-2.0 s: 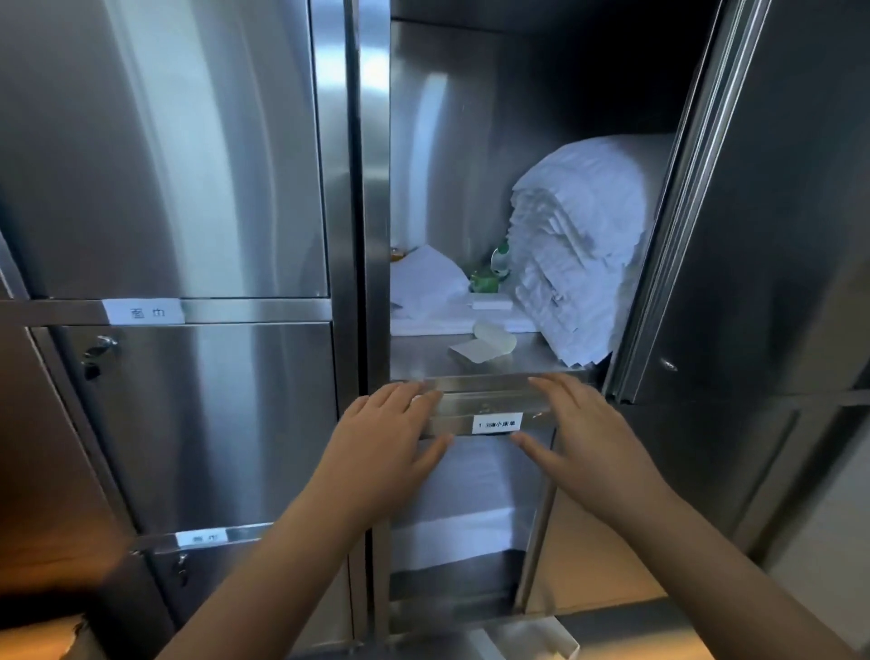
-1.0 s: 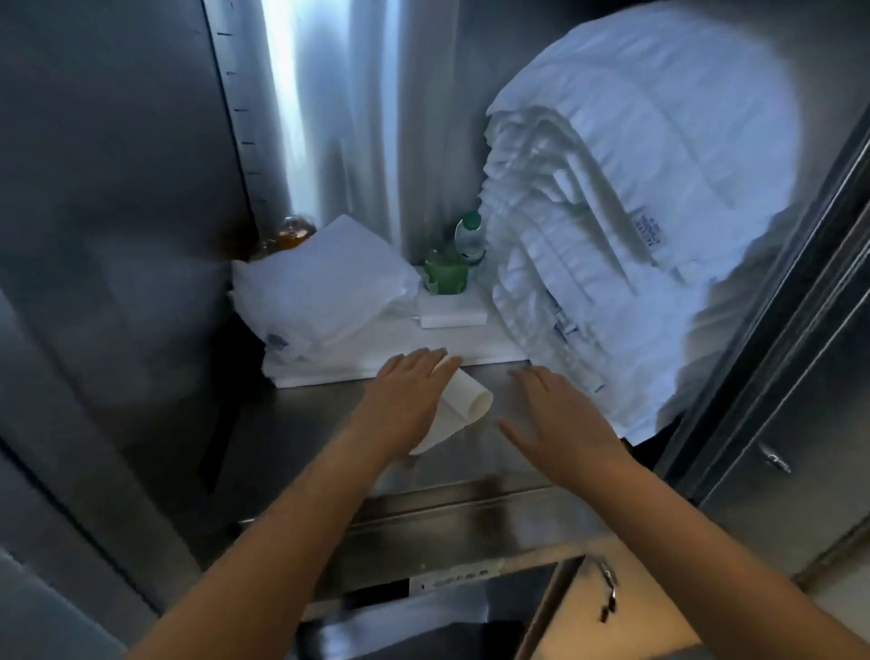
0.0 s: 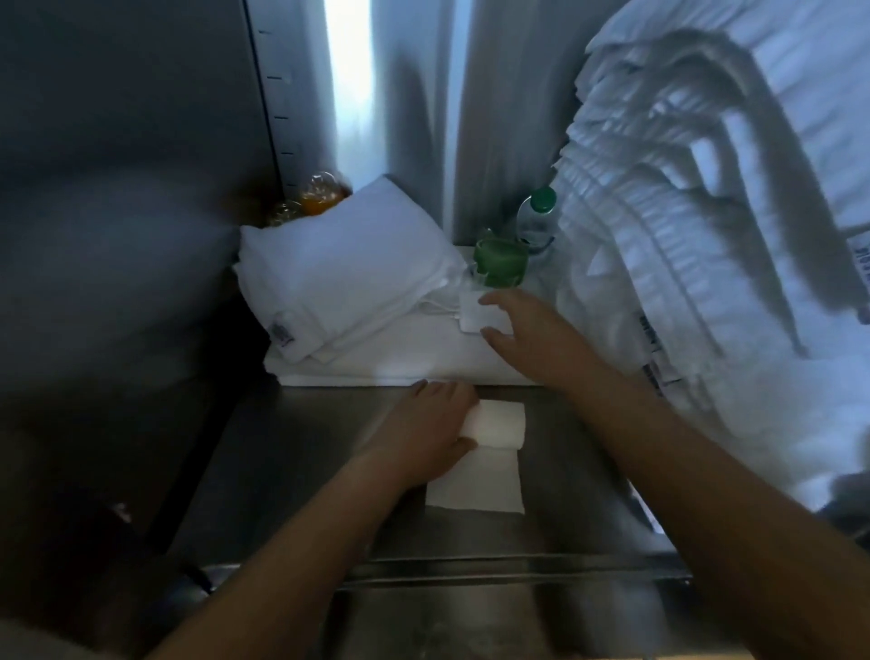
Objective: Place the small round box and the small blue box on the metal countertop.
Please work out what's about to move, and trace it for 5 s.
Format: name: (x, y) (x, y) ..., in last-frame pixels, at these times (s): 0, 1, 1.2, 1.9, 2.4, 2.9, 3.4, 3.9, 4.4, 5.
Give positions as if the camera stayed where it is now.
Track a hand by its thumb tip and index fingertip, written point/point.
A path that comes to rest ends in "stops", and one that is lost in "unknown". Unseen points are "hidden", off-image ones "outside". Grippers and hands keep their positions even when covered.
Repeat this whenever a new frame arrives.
white tissue roll: (489, 423) (455, 423) (434, 474) hidden hidden hidden hidden hidden hidden hidden
white power bank charger with cable loop: (489, 312) (490, 356) (484, 361) hidden hidden hidden hidden hidden hidden hidden
left hand: (480, 436)/(477, 397) (448, 451)/(444, 385) (419, 508)/(410, 428) unknown
right hand: (480, 327)/(482, 294) (472, 388)/(504, 331) (467, 410)/(502, 340) unknown

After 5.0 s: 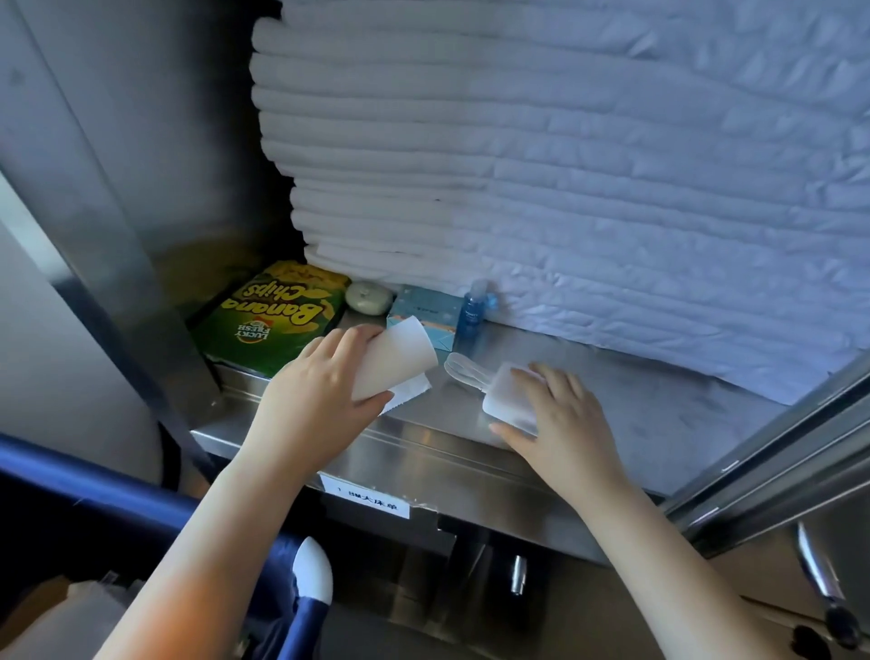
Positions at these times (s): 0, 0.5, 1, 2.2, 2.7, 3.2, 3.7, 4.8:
white tissue roll: (391, 358) (379, 361) (381, 362) (383, 367) (384, 357) (403, 348) (425, 346) (444, 366)
white power bank charger with cable loop: (515, 399) (520, 379) (530, 371) (539, 367) (539, 351) stops
left hand: (383, 397)/(376, 335) (373, 397)/(364, 335) (374, 400)/(365, 339) (378, 402)/(369, 340) (376, 395)/(369, 334) (395, 390)/(389, 321) (406, 399)/(400, 314) (429, 402)/(449, 347)
right hand: (494, 425)/(518, 375) (517, 368)/(527, 356) (528, 369)/(546, 349) (540, 384)/(536, 336) (538, 369)/(520, 328) (435, 386)/(457, 297) (433, 356)/(435, 296) (513, 384)/(526, 391)

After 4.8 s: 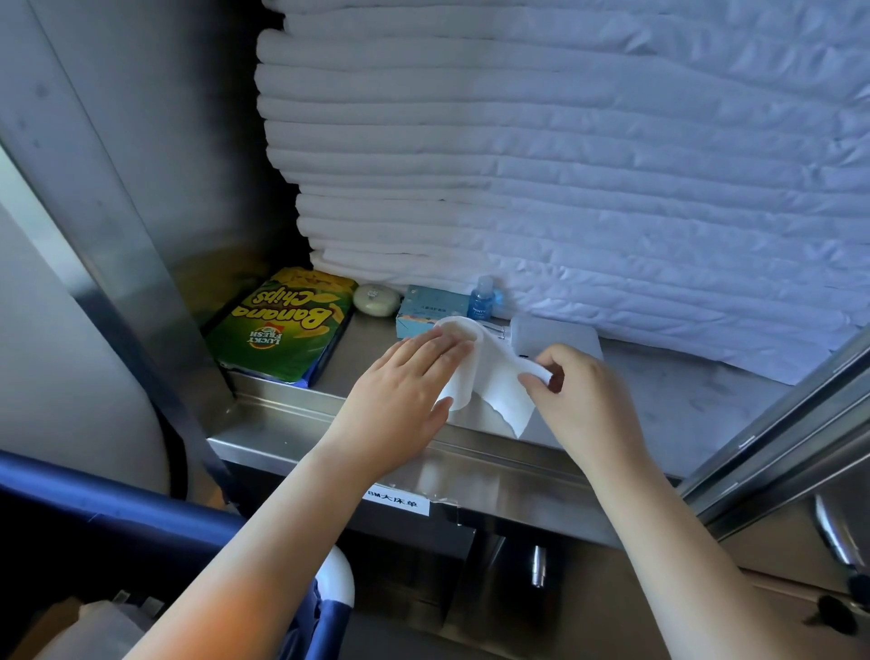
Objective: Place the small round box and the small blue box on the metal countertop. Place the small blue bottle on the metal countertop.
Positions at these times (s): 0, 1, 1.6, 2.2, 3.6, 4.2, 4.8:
white tissue roll: (458, 361) (461, 366) (452, 365) (463, 364) (455, 359) (394, 340) (378, 311)
left hand: (446, 396)/(463, 341) (467, 358)/(468, 321) (430, 356)/(459, 329) (452, 356)/(464, 337) (465, 356)/(477, 307) (398, 324)/(417, 288) (380, 296)/(400, 275)
right hand: (527, 375)/(541, 381) (508, 389)/(527, 394) (497, 388)/(509, 392) (481, 384)/(478, 378) (445, 380)/(461, 351) (412, 360)/(408, 331) (429, 351)/(420, 320)

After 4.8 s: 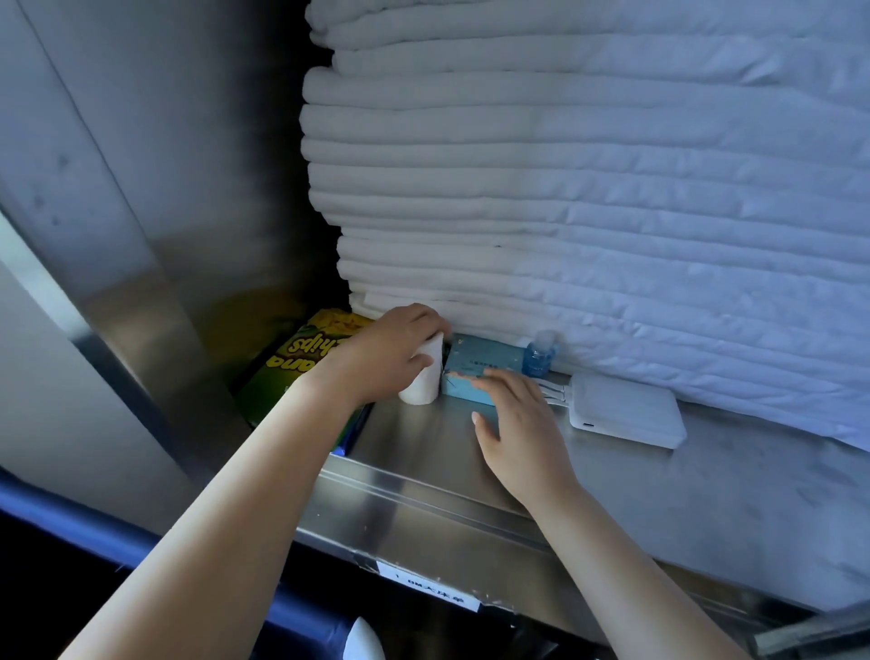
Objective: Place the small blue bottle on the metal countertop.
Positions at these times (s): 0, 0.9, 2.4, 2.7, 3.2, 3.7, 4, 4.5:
left hand: (427, 353)/(449, 329) (502, 465)/(511, 429) unknown
right hand: (479, 416)/(469, 380) (532, 479)/(535, 453) unknown

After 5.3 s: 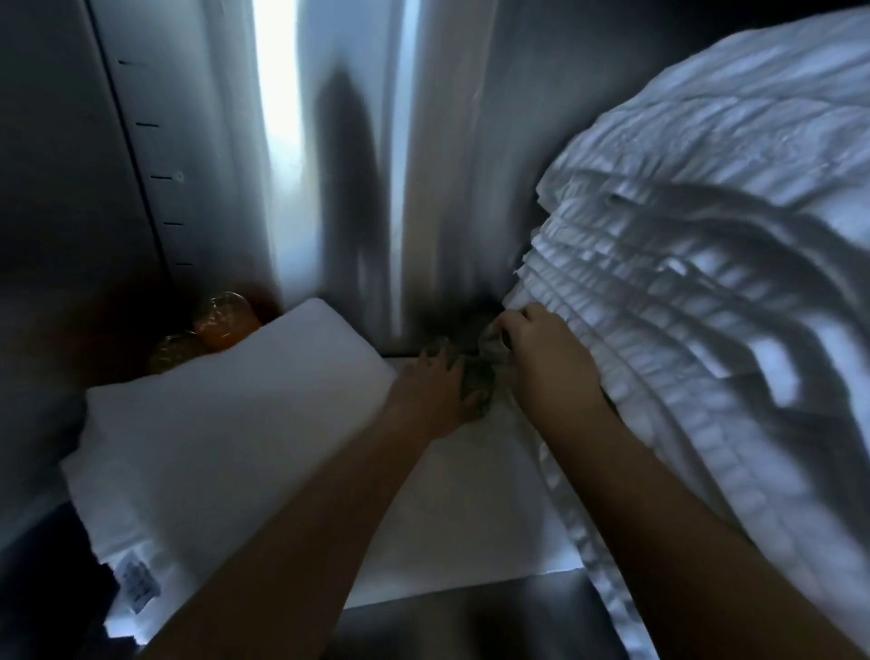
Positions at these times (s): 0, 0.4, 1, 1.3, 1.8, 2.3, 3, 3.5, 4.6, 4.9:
round green box in plastic wrap: (470, 382) (471, 382) (430, 481) (403, 511) (404, 512) (385, 623) hidden hidden hidden hidden
water bottle with green cap: (498, 347) (497, 352) (489, 408) (474, 430) (469, 415) (518, 495) hidden hidden hidden hidden
left hand: (482, 389)/(465, 353) (490, 397)/(462, 351) (458, 517)/(420, 444) (437, 544)/(396, 467) (441, 551)/(398, 472) outside/(376, 571) unknown
right hand: (516, 352)/(498, 331) (519, 355)/(502, 333) (512, 409)/(488, 362) (509, 389)/(475, 347) (446, 422)/(486, 326) (491, 496)/(556, 391) unknown

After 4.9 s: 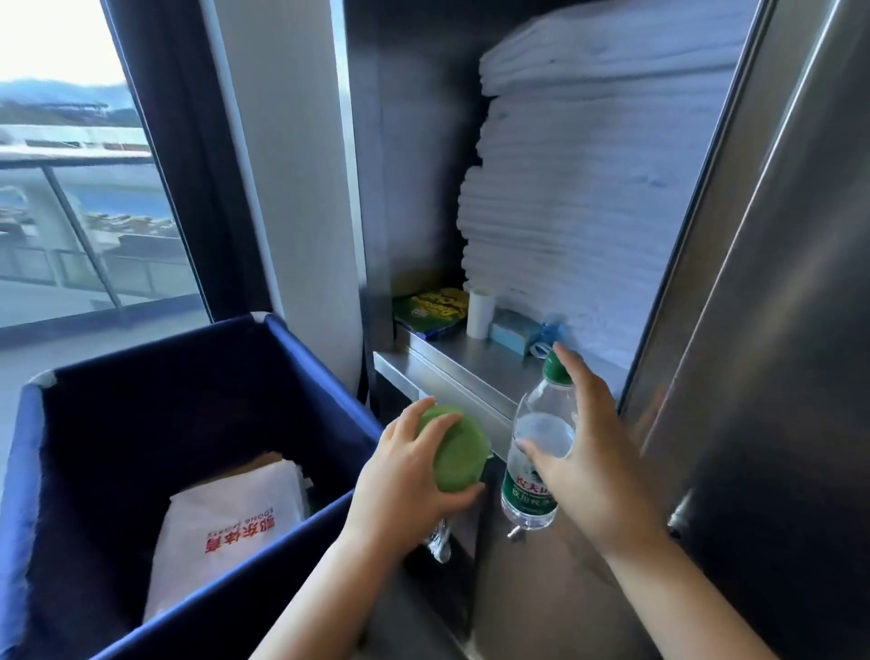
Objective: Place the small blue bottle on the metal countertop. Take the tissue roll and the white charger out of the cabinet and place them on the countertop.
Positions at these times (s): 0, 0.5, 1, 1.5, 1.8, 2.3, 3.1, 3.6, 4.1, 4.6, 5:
round green box in plastic wrap: (453, 450) (459, 371) (496, 340) (525, 365) (521, 361) (520, 361) (516, 358) (519, 367) (520, 367) (515, 358) (517, 354)
water bottle with green cap: (541, 445) (524, 346) (534, 312) (558, 320) (578, 337) (654, 345) (635, 330) stops
left hand: (486, 491)/(465, 415) (480, 396)/(467, 349) (503, 363)/(508, 323) (525, 390)/(539, 354) (522, 386)/(528, 345) (521, 384)/(526, 345) (486, 377)/(499, 348) (485, 383)/(483, 378) (502, 401)/(499, 364) (512, 388)/(505, 346) (515, 376)/(533, 329)
right hand: (515, 444)/(551, 352) (512, 355)/(544, 286) (537, 322)/(564, 263) (555, 349)/(617, 299) (560, 385)/(590, 359) (627, 382)/(674, 374) (503, 385)/(509, 353) (502, 395)/(513, 356) (507, 382)/(514, 358) (519, 366)/(528, 345) (515, 361)/(540, 343)

